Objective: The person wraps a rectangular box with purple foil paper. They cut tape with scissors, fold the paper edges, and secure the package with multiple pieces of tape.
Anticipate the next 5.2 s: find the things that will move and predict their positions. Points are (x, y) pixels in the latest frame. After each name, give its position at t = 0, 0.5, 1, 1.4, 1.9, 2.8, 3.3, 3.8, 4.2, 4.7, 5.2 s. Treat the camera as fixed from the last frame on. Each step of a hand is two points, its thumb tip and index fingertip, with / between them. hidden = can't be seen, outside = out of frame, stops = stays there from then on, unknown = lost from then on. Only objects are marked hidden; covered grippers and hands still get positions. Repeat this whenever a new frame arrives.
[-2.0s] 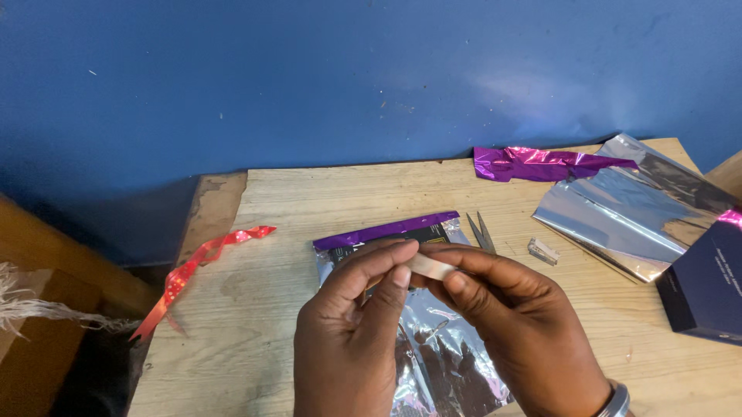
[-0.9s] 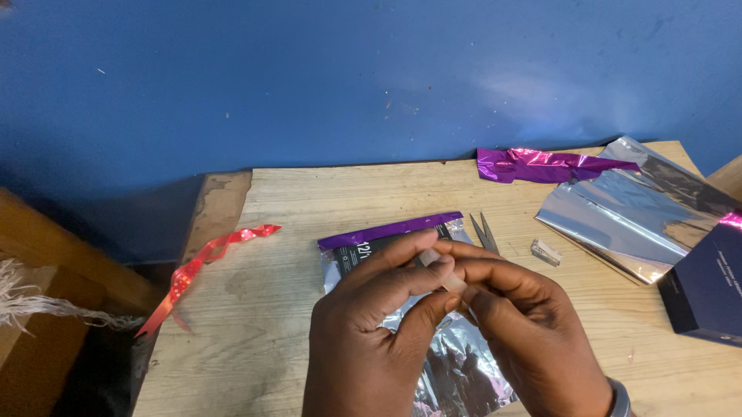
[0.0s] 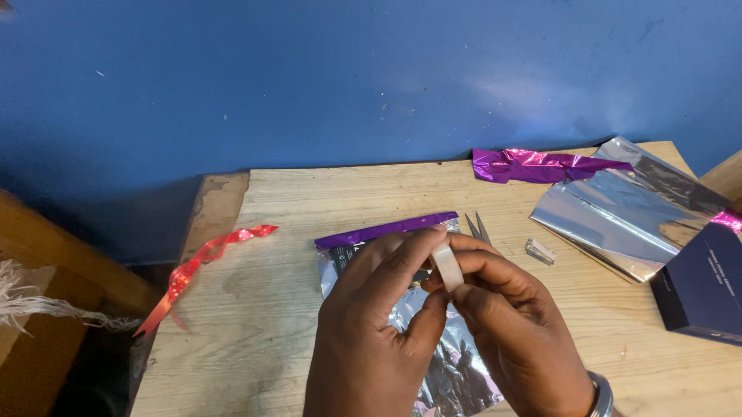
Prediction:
roll of clear tape: (446, 265) (447, 261) (452, 263) (454, 265) (449, 263) (428, 251) (426, 257) (423, 270) (424, 267) (417, 270) (417, 264)
left hand: (443, 299)/(442, 226) (454, 293)/(432, 218) (457, 292)/(451, 246) (452, 288)/(443, 247) (442, 287)/(440, 238) (416, 279)/(420, 232) (401, 264)/(396, 253) (406, 281)/(405, 283) (402, 278)/(406, 284) (383, 267)/(396, 273) (379, 264)/(397, 265)
right hand: (464, 297)/(440, 265) (470, 293)/(437, 271) (476, 289)/(436, 269) (474, 289)/(434, 262) (467, 287)/(431, 257) (425, 285)/(423, 261) (420, 294)/(424, 259) (429, 283)/(433, 271) (435, 288)/(430, 255) (443, 276)/(431, 255) (443, 270)/(433, 245)

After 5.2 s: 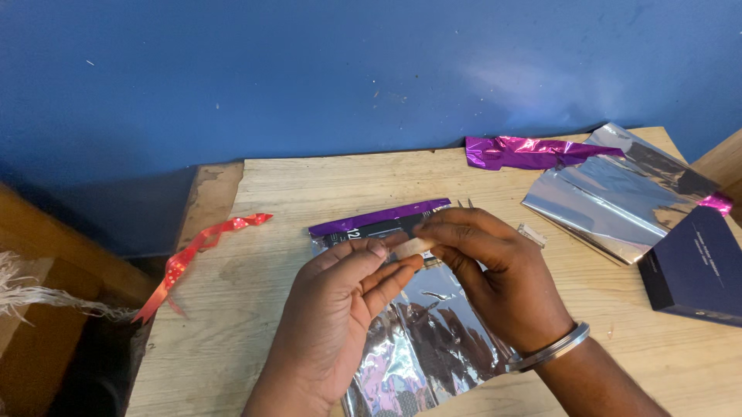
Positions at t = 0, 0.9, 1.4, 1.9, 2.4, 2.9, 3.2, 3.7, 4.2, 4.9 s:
roll of clear tape: (413, 248) (384, 240) (369, 230) (346, 208) (339, 208) (353, 207) (373, 209) (389, 209) (399, 218) (383, 230)
orange-handled scissors: (466, 204) (499, 249) (495, 223) (436, 285) (417, 287) (422, 271) (395, 255) (387, 252) (394, 246) (529, 243)
left hand: (374, 248)/(393, 249) (341, 244)/(354, 254) (326, 234)/(334, 243) (306, 225)/(316, 229) (297, 223)/(311, 224) (308, 224)/(322, 226) (330, 224)/(339, 222) (341, 229)/(358, 229) (341, 227)/(350, 223) (341, 226)/(362, 223)
right hand: (439, 254)/(429, 229) (510, 275)/(528, 263) (529, 235)/(513, 234) (487, 303)/(440, 287) (505, 319)/(432, 324) (533, 237)/(432, 309) (496, 233)/(398, 289) (483, 237)/(388, 288) (466, 242)/(392, 280) (534, 275)/(556, 257)

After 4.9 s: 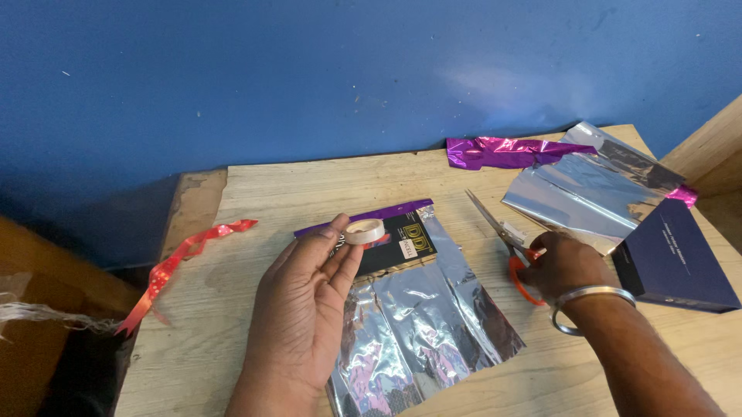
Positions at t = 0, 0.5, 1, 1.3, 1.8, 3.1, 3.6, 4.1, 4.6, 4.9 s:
roll of clear tape: (364, 232) (370, 231) (403, 244) (488, 250) hidden hidden hidden hidden hidden hidden
orange-handled scissors: (509, 240) (506, 249) (476, 221) stops
black rectangular box: (384, 248) (384, 248) (384, 248) (384, 248) (384, 248) (361, 249) stops
left hand: (322, 229)/(343, 225) (325, 230)/(344, 222) (354, 239)/(367, 233) (340, 235)/(345, 233) (361, 242)/(369, 248) (351, 273)/(313, 218) (362, 281)/(332, 223) stops
right hand: (515, 272)/(536, 253) (518, 276)/(522, 258) (413, 265)/(409, 247) (491, 260)/(490, 250) (439, 249)/(428, 240) (412, 232)/(408, 238) (362, 218)/(361, 223) (358, 218)/(357, 223) (353, 219)/(353, 223) (351, 220)/(352, 222)

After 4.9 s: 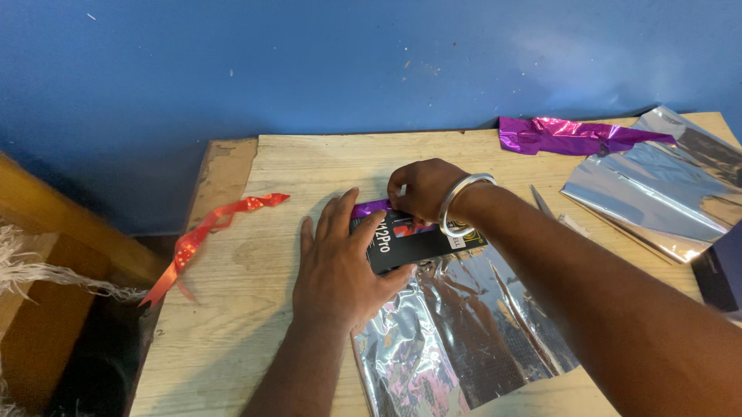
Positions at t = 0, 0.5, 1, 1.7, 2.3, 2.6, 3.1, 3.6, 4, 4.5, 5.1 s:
roll of clear tape: hidden hidden hidden hidden (561, 248) (561, 248) (561, 246) (560, 244) (491, 225) (491, 237) (505, 245)
black rectangular box: (413, 237) (412, 238) (413, 240) (416, 236) (429, 235) (429, 235) (431, 232) (449, 234) (492, 248) stops
purple and silver foil wrapping sheet: (450, 310) (450, 311) (447, 313) (452, 312) (451, 315) (451, 316) (459, 312) (479, 309) (543, 366) stops
left hand: (412, 272)/(378, 206) (412, 271)/(378, 208) (410, 271)/(379, 207) (412, 270)/(346, 190) (411, 279)/(356, 187) (410, 282)/(350, 186) (411, 273)/(344, 188) (395, 249)/(356, 190) (444, 237)/(440, 205) (476, 253)/(465, 226) (471, 253)/(468, 244)
right hand: (395, 203)/(395, 207) (402, 202)/(405, 198) (391, 216)/(410, 191) (415, 214)/(424, 181) (454, 253)/(473, 209) (450, 262)/(458, 211) (481, 241)/(491, 199) (550, 265)/(539, 229) (493, 245)/(483, 216) (494, 255)/(478, 243) (497, 270)/(489, 253)

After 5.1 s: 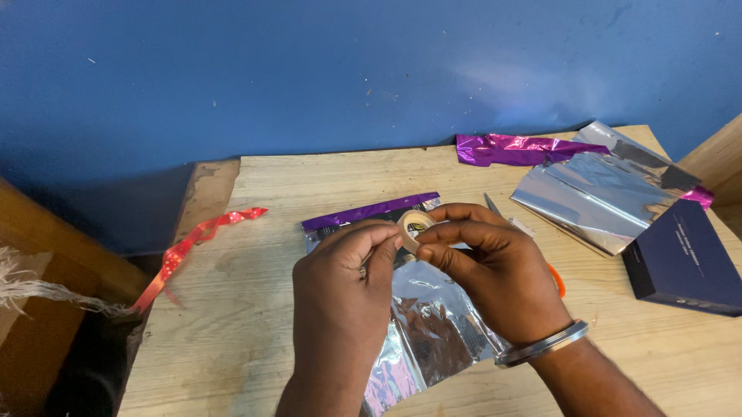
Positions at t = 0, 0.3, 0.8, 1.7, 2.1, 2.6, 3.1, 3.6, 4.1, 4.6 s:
roll of clear tape: (416, 229) (419, 230) (418, 253) (424, 240) (435, 237) (427, 240) (415, 231) (415, 219) (416, 226) (417, 234)
left hand: (398, 239)/(398, 233) (402, 241)/(395, 230) (405, 266)/(413, 279) (424, 248)/(420, 244) (437, 239)/(435, 229) (419, 236)/(429, 240) (397, 229)/(411, 229) (401, 227)/(399, 215) (394, 238)/(388, 227) (398, 245)/(404, 251)
right hand: (427, 255)/(422, 243) (431, 251)/(425, 241) (439, 242)/(420, 245) (445, 256)/(430, 247) (454, 261)/(422, 261) (452, 265)/(419, 265) (447, 259)/(403, 244) (413, 252)/(411, 230) (411, 260)/(415, 235) (417, 249)/(418, 232)

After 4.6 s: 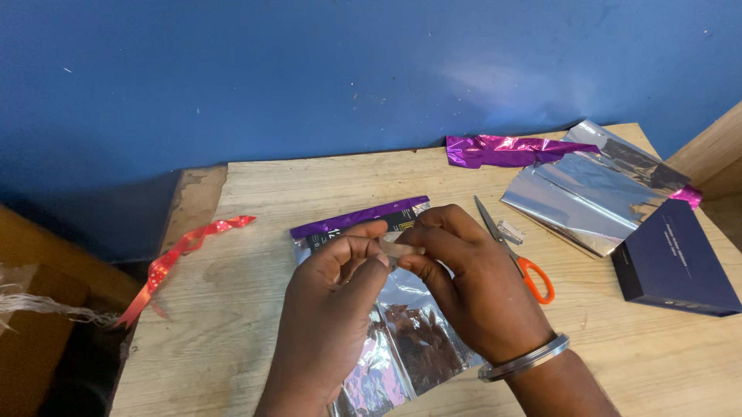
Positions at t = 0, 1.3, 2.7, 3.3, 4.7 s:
roll of clear tape: (400, 249) (387, 244) (345, 219) (369, 221) (409, 256)
orange-handled scissors: (503, 243) (500, 244) (388, 272) (370, 256) (487, 248)
left hand: (383, 258)/(391, 264) (347, 241)/(361, 244) (310, 228)/(316, 228) (331, 232)/(341, 236) (363, 240)/(376, 242)
right hand: (403, 261)/(403, 243) (511, 282)/(514, 258) (472, 257)/(397, 322) (436, 245)/(377, 307) (507, 276)/(512, 267)

